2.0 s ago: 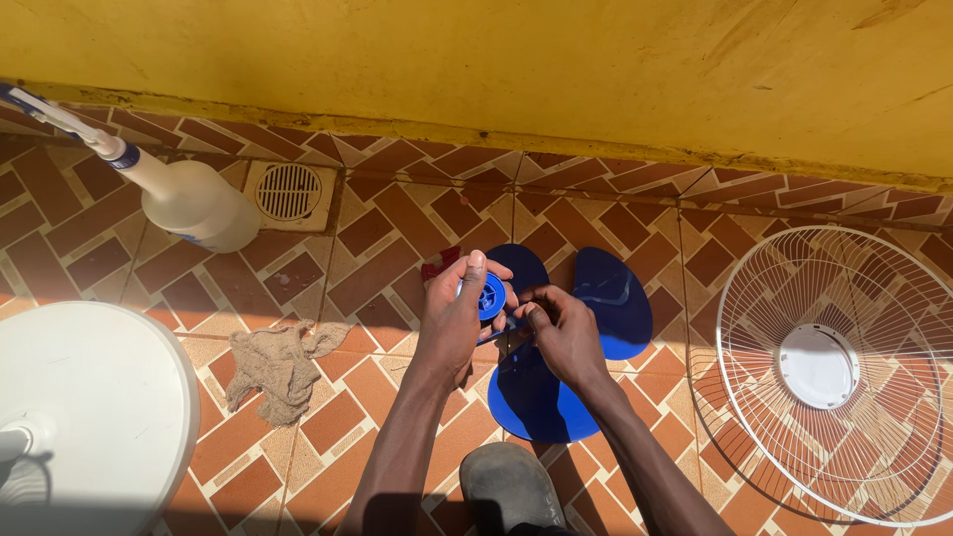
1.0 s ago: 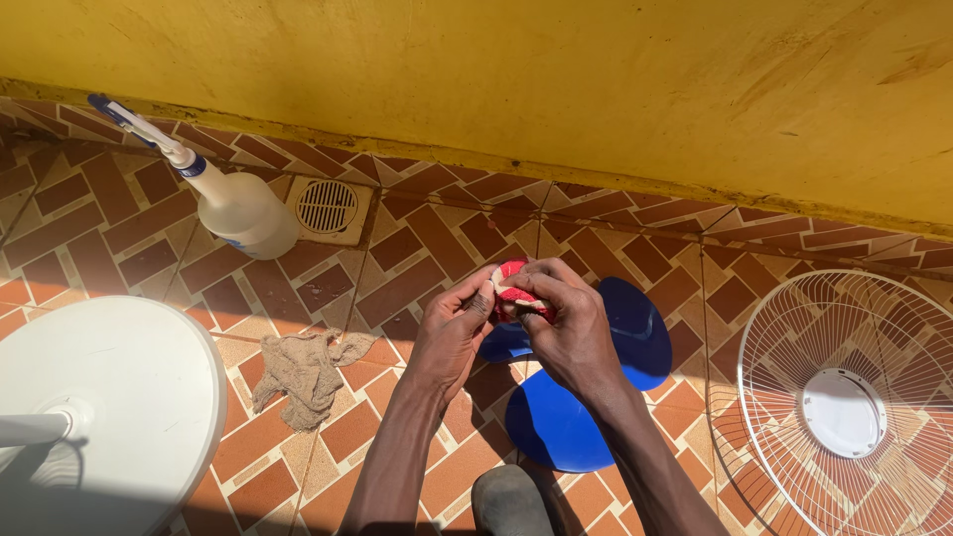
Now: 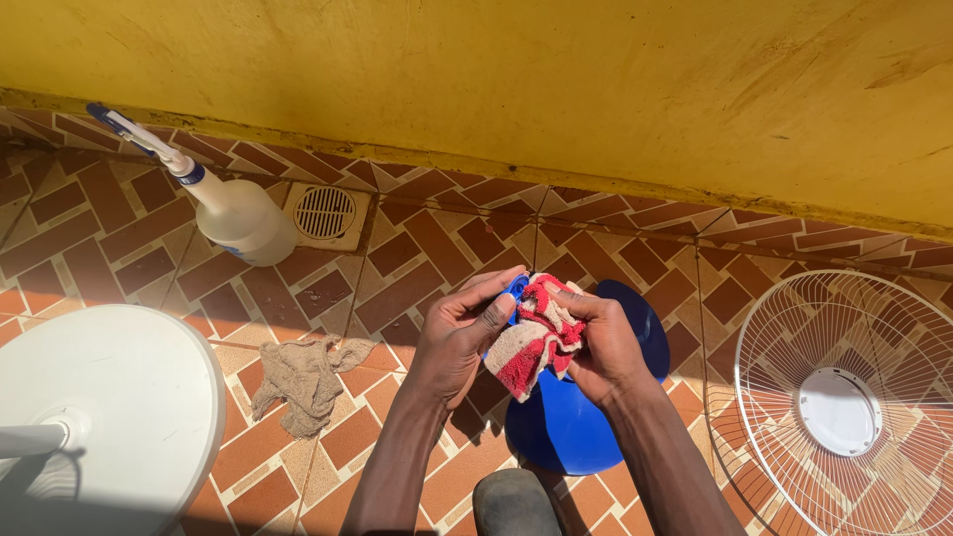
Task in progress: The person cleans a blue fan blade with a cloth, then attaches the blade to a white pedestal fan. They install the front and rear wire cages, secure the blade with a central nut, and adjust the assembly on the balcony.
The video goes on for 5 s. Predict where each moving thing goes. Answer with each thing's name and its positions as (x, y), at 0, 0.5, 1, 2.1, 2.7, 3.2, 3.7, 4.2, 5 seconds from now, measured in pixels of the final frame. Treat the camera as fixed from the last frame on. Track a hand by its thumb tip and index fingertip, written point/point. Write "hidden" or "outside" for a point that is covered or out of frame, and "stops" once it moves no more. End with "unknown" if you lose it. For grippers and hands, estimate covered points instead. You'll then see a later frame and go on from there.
blue round blade nut: (514, 293) (493, 290) (488, 295) (300, 331) (317, 320) (330, 310) (330, 302) (326, 312) (364, 321)
red and white striped cloth: (536, 335) (518, 302) (552, 319) (532, 312) stops
beige rag: (305, 380) (305, 380) (305, 380) hidden (315, 328) (384, 324) (379, 317) (377, 302) (409, 329)
left hand: (508, 301)/(521, 275) (467, 286)/(493, 265) (453, 284)/(494, 271) (262, 338)/(295, 304) (312, 345)/(309, 301) (336, 324)/(334, 293) (332, 317)/(334, 287) (304, 319)/(327, 290) (348, 334)/(362, 305)
right hand: (559, 293)/(541, 288) (514, 317)/(527, 306) (567, 314)/(556, 291) (313, 377)/(292, 343) (333, 331)/(310, 312) (356, 303)/(350, 308) (356, 296)/(361, 301) (370, 303)/(351, 275) (381, 330)/(377, 282)

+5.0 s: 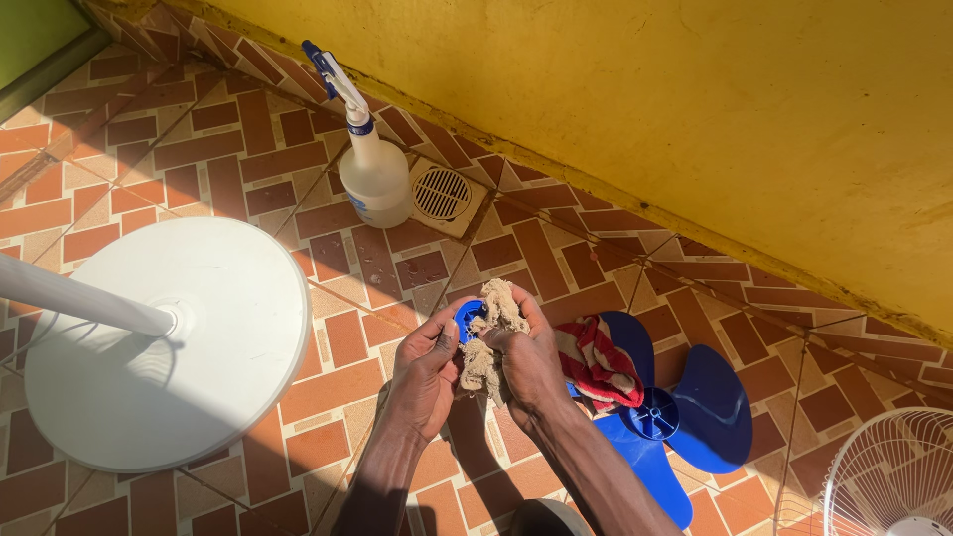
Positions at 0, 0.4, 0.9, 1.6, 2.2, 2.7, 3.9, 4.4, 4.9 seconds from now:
blue round blade nut: (471, 319) (471, 313) hidden hidden (685, 403) hidden outside hidden hidden
beige rag: (490, 337) (524, 354) (535, 353) (535, 353) (535, 353) hidden hidden hidden hidden
blue three-bladed fan propeller: (652, 414) (652, 414) (652, 414) (699, 433) (752, 373) (568, 292) outside hidden hidden
left hand: (455, 327)/(470, 302) (445, 299)/(473, 293) (628, 389)/(624, 394) (677, 444)/(654, 418) (686, 346)/(715, 356) (511, 298)/(541, 294) outside unknown
right hand: (485, 333)/(491, 285) (554, 332)/(554, 327) (706, 373)/(674, 375) (711, 443)/(728, 439) (735, 444)/(766, 426) (657, 433)/(627, 409) outside/(161, 12) unknown

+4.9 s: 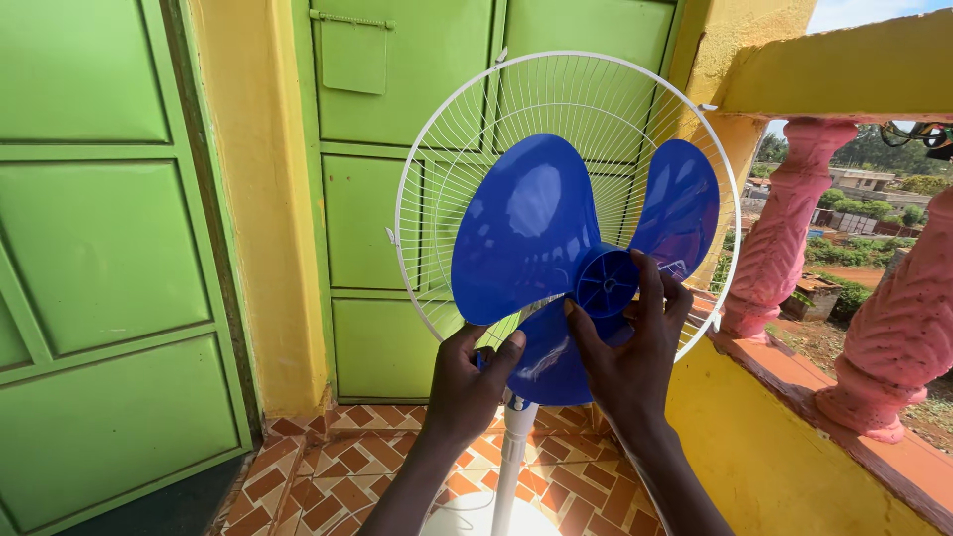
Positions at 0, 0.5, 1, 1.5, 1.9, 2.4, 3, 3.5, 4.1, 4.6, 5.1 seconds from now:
blue round blade nut: (481, 359) hidden hidden hidden hidden (486, 408) (485, 401) (493, 409) hidden hidden hidden
blue three-bladed fan propeller: (605, 281) (621, 226) (588, 228) (585, 236) (587, 234) (579, 232) (581, 225) (592, 233) (595, 244) (608, 238) (610, 244)
white pedestal fan with rear cage: (520, 411) (520, 411) (522, 401) (518, 403) (515, 405) (518, 401) (521, 393) (529, 399) (539, 398) (548, 397) (547, 397)
left hand: (519, 337)/(517, 307) (472, 353)/(460, 365) (491, 377)/(492, 352) (489, 378)/(491, 353) (487, 376)/(494, 355) (488, 379)/(490, 350) (490, 375)/(491, 348) (498, 378)/(502, 353) (536, 374)/(539, 340) (561, 367)/(558, 348) (562, 368)/(555, 346)
right hand: (571, 308)/(639, 250) (590, 258)/(629, 210) (562, 256)/(597, 216) (567, 271)/(592, 224) (564, 270)/(598, 224) (554, 262)/(590, 216) (569, 257)/(591, 202) (578, 269)/(598, 209) (591, 291)/(599, 218) (601, 292)/(615, 228) (587, 291)/(599, 198)

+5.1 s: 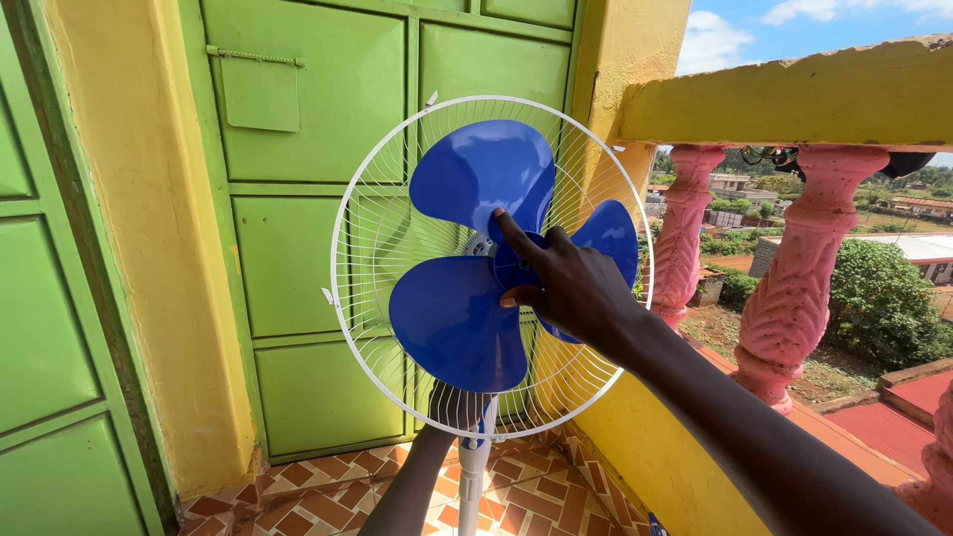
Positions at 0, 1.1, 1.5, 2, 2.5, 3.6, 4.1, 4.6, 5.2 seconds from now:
blue three-bladed fan propeller: (521, 261) (528, 241) (526, 244) (528, 237) (523, 239) (508, 246) (511, 244) (507, 240) (508, 257)
left hand: (490, 383)/(481, 361) (503, 390)/(486, 357) (493, 365)/(488, 351) (469, 336)/(468, 327) (472, 334)/(474, 326) (462, 345)/(467, 338) (463, 346)/(469, 339) (457, 343)/(466, 330) (466, 338)/(474, 334)
right hand: (506, 307)/(506, 217) (508, 281)/(531, 205) (512, 279)/(533, 212) (514, 268)/(525, 196) (514, 265)/(521, 202) (493, 254)/(516, 212) (499, 255)/(501, 203) (503, 258)/(506, 215) (509, 270)/(493, 214)

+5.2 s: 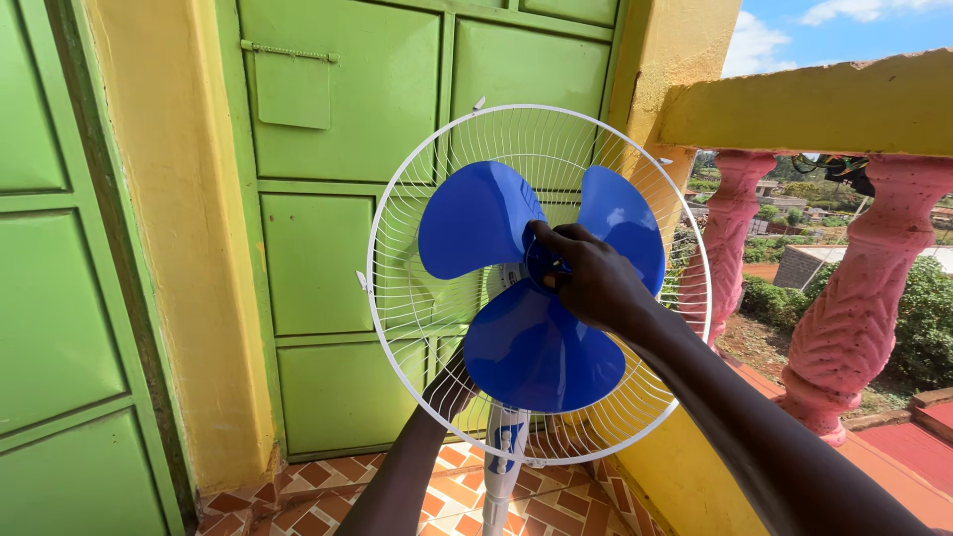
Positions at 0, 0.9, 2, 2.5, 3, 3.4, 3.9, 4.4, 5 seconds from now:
blue round blade nut: hidden hidden hidden hidden hidden hidden (469, 531) (604, 312) (559, 293)
blue three-bladed fan propeller: (549, 265) (548, 270) (540, 278) (523, 281) (534, 279) (550, 291) (550, 291) (575, 300) (547, 292)
white pedestal fan with rear cage: (508, 427) (499, 425) (498, 411) (490, 424) (495, 422) (503, 431) (540, 440) stops
left hand: (492, 344)/(500, 339) (490, 346)/(490, 321) (479, 354)/(483, 338) (477, 352)/(480, 336) (463, 360)/(465, 345) (462, 369)/(465, 373) (474, 518)/(499, 452) (532, 336)/(516, 308) (531, 303)/(511, 294)
right hand: (547, 278)/(533, 218) (543, 285)/(554, 252) (557, 318)/(579, 289) (595, 321)/(623, 271) (542, 364)/(593, 277) (586, 350)/(614, 293) outside/(488, 463) (581, 335)/(605, 293) (550, 305)/(566, 264)

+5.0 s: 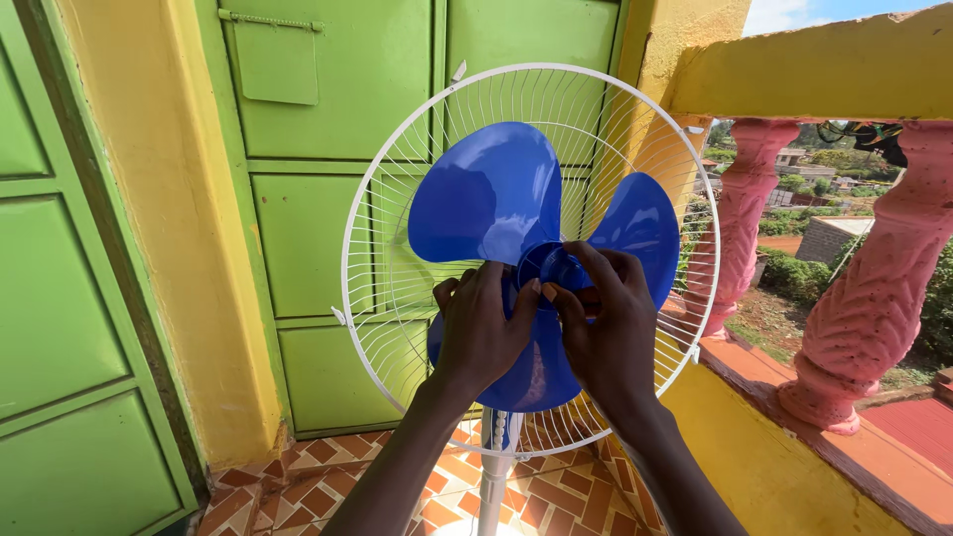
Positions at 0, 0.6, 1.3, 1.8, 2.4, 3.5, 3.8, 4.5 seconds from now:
blue round blade nut: (558, 272) (537, 264) (535, 254) stops
blue three-bladed fan propeller: (546, 272) (532, 263) (528, 253) (527, 246) (527, 249) (522, 249) (523, 252) (529, 254)
left hand: (531, 284)/(513, 275) (520, 285)/(512, 286) (511, 270)/(510, 284) (520, 269)/(506, 270) (508, 255)/(505, 277) (525, 283)/(511, 272) (511, 271)/(512, 283) (522, 279)/(513, 283)
right hand: (550, 285)/(566, 243) (529, 283)/(554, 261) (536, 271)/(545, 245) (530, 259)/(558, 252) (526, 255)/(562, 251) (533, 261)/(535, 228) (535, 280)/(508, 231) (543, 297)/(522, 231)

